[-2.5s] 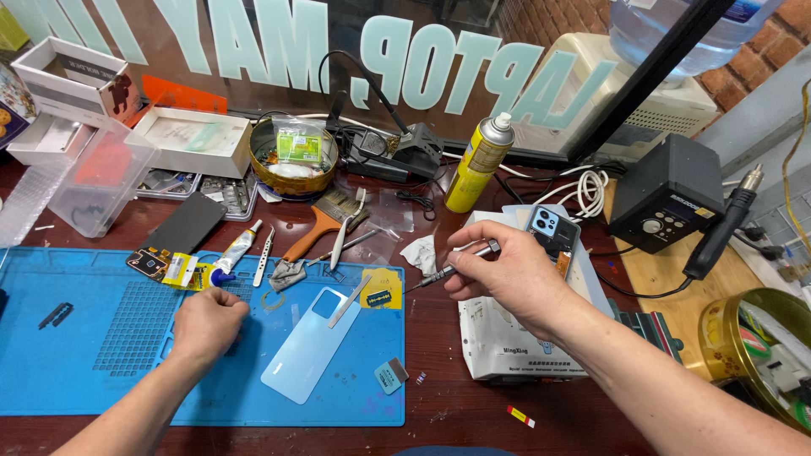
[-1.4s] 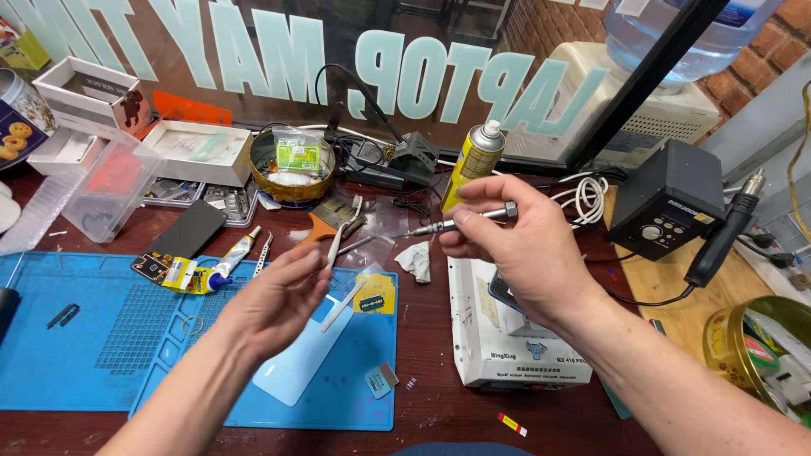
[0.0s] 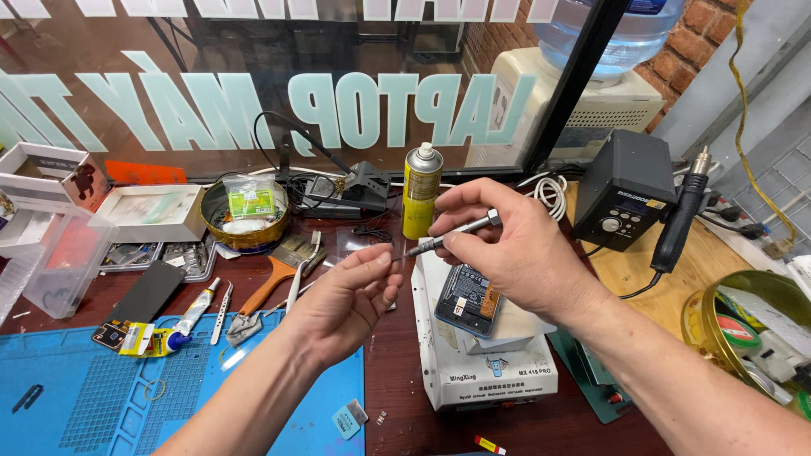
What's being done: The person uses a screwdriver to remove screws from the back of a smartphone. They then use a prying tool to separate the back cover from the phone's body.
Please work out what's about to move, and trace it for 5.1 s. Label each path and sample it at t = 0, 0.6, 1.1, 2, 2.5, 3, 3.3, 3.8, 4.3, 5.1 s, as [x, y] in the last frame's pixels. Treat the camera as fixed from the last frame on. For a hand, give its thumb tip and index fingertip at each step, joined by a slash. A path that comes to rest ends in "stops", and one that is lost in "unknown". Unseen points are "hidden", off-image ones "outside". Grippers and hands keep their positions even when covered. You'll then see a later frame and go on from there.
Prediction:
silver precision screwdriver: [449, 234] [532, 185] [524, 204] [520, 207] [510, 217] [512, 220] [518, 208] [515, 218] [498, 210] [344, 303]
smartphone with exposed back: [470, 295] [470, 295] [468, 297] [469, 291] [482, 274] [484, 277] [486, 273] [488, 266] [466, 283] [466, 283]
left hand: [383, 257]/[388, 249] [491, 211]/[501, 196] [479, 243]/[514, 203] [482, 248]/[508, 210] [512, 300]/[491, 270] [510, 301]/[489, 272] [517, 305]/[501, 265] [519, 300]/[500, 271] [471, 290]/[456, 257] [194, 383]/[199, 381]
right hand: [451, 239]/[440, 209] [536, 178]/[529, 165] [523, 200]/[515, 191] [512, 202]/[511, 188] [500, 210]/[492, 196] [504, 205]/[500, 187] [506, 207]/[497, 189] [504, 204]/[507, 184] [492, 200]/[491, 176] [341, 278]/[346, 281]

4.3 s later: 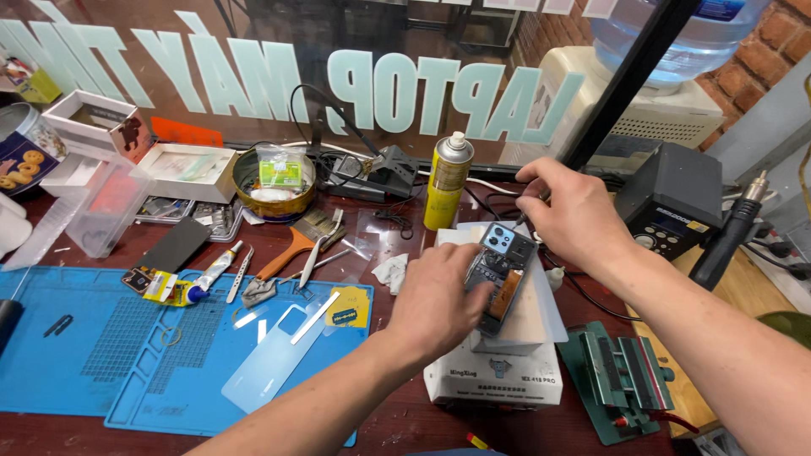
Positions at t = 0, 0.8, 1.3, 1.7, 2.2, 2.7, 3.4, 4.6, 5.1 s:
silver precision screwdriver: [526, 214] [356, 283] [360, 231] [388, 208] [464, 234] [583, 207] [572, 217] [555, 226] [520, 211]
left hand: [485, 291]/[474, 255] [209, 336]/[215, 335] [279, 264]/[280, 257] [323, 225]/[330, 220] [392, 249]/[395, 244] [529, 230]/[541, 214] [505, 261]/[557, 215] [524, 316]/[517, 288] [506, 296]/[503, 271]
right hand: [521, 202]/[524, 178] [356, 258]/[361, 262] [361, 220]/[370, 204] [386, 195]/[392, 176] [464, 232]/[463, 200] [586, 205]/[581, 180] [570, 220]/[559, 198] [549, 213]/[546, 198] [516, 203]/[521, 191]

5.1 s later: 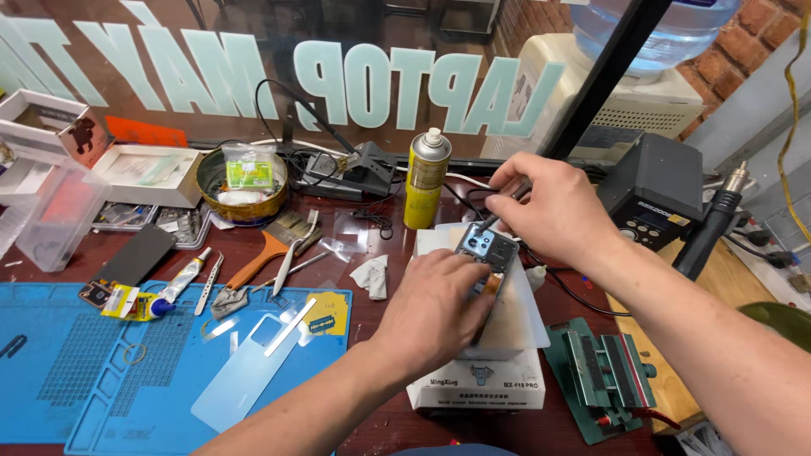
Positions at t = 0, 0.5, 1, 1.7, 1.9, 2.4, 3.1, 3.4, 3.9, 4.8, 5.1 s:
silver precision screwdriver: [499, 213] [367, 275] [359, 291] [413, 310] [470, 297] [584, 303] [539, 283] [521, 302] [522, 297] [515, 304] [514, 304]
left hand: [485, 304]/[483, 277] [187, 346]/[188, 341] [189, 331]/[191, 327] [240, 300]/[238, 289] [375, 303]/[370, 290] [497, 308]/[493, 301] [483, 314]/[497, 286] [457, 338]/[507, 290] [448, 321]/[452, 276] [466, 322]/[444, 295] [467, 322]/[448, 299]
right hand: [495, 205]/[500, 192] [361, 262]/[362, 257] [357, 276]/[365, 270] [415, 297]/[417, 289] [478, 286]/[478, 275] [597, 290]/[585, 281] [532, 279]/[526, 263] [517, 299]/[512, 279] [521, 298]/[517, 277] [512, 303]/[509, 281] [512, 303]/[511, 283]

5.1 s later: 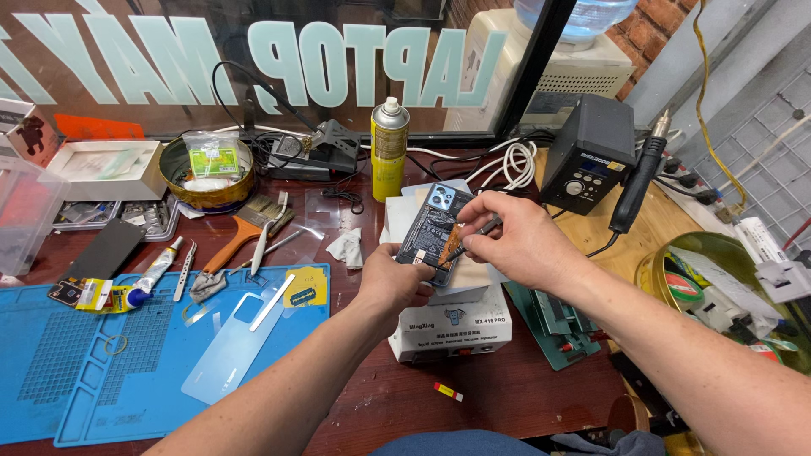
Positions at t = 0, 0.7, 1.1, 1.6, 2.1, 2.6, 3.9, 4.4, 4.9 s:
silver precision screwdriver: [469, 242] [450, 228] [451, 228] [454, 227] [449, 225] [456, 235] [365, 271] [436, 223] [482, 219]
left hand: [431, 270]/[413, 254] [431, 269]/[416, 252] [432, 268]/[421, 258] [434, 269]/[423, 261] [435, 268]/[422, 262] [416, 264]/[390, 258] [154, 313]/[151, 313] [270, 240]/[271, 230] [392, 234]/[398, 222]
right hand: [467, 240]/[464, 224] [438, 244]/[444, 217] [436, 241]/[446, 221] [442, 235]/[440, 215] [440, 235]/[436, 215] [455, 232]/[455, 219] [361, 266]/[368, 257] [440, 214]/[447, 200] [486, 207]/[484, 191]

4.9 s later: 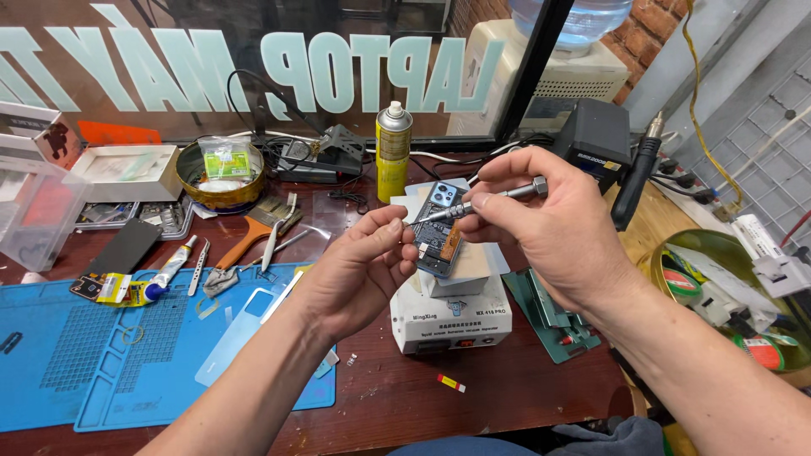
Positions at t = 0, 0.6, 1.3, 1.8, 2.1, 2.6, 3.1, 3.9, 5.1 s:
silver precision screwdriver: [476, 205] [489, 198] [479, 207] [446, 218] [448, 217] [443, 218] [453, 215] [454, 228] hidden
smartphone with exposed back: [438, 229] [438, 229] [438, 229] [434, 232] [434, 232] [432, 235] [435, 232] [429, 230] [426, 244]
left hand: [393, 223]/[399, 213] [406, 217]/[411, 205] [417, 232]/[420, 219] [403, 273]/[438, 224] [404, 274]/[440, 221] [403, 249]/[396, 231] [408, 253]/[414, 256] [396, 246]/[400, 250] [415, 261]/[404, 254]
right hand: [480, 193]/[478, 179] [492, 185]/[489, 171] [480, 201]/[477, 184] [449, 229]/[441, 211] [447, 230]/[437, 213] [439, 237]/[435, 215] [451, 230]/[442, 214] [438, 238]/[439, 221] [419, 234]/[433, 222]

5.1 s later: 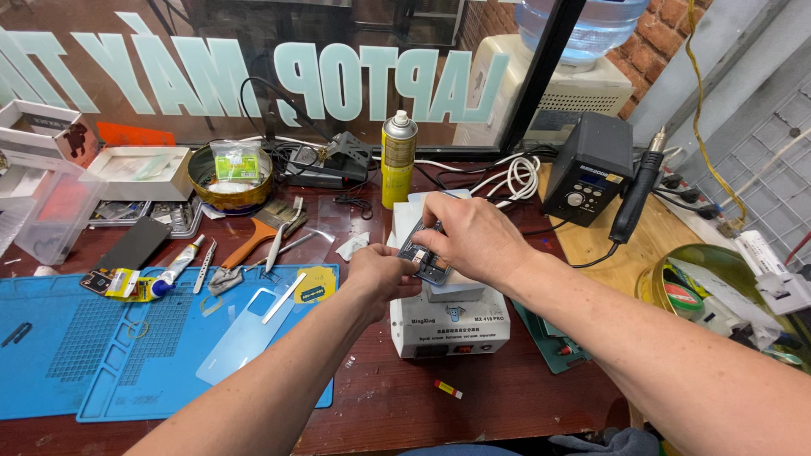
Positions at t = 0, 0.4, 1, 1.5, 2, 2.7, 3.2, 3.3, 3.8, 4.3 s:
silver precision screwdriver: hidden hidden [501, 294] [500, 285] [520, 273] [403, 225] [337, 238] [336, 236] [322, 195] [384, 177]
smartphone with exposed back: [427, 248] [427, 247] [439, 235] [436, 185] [462, 225] [448, 219] stops
translucent white pad: [459, 281] [459, 281] [479, 255] [472, 244] [471, 256] stops
left hand: [415, 265]/[405, 257] [416, 264]/[406, 258] [402, 252]/[405, 262] [404, 218]/[412, 228] [443, 248]/[440, 255] [300, 302]/[298, 304] [195, 316]/[195, 311] [194, 316]/[196, 313] [239, 247]/[241, 240] [310, 210]/[323, 203]
right hand: [419, 238]/[432, 226] [427, 236]/[434, 217] [486, 267]/[497, 275] [485, 266]/[492, 275] [513, 247]/[516, 255] [410, 206]/[407, 208] [342, 219]/[343, 221] [343, 217]/[342, 221] [321, 174]/[326, 169] [386, 154]/[387, 136]

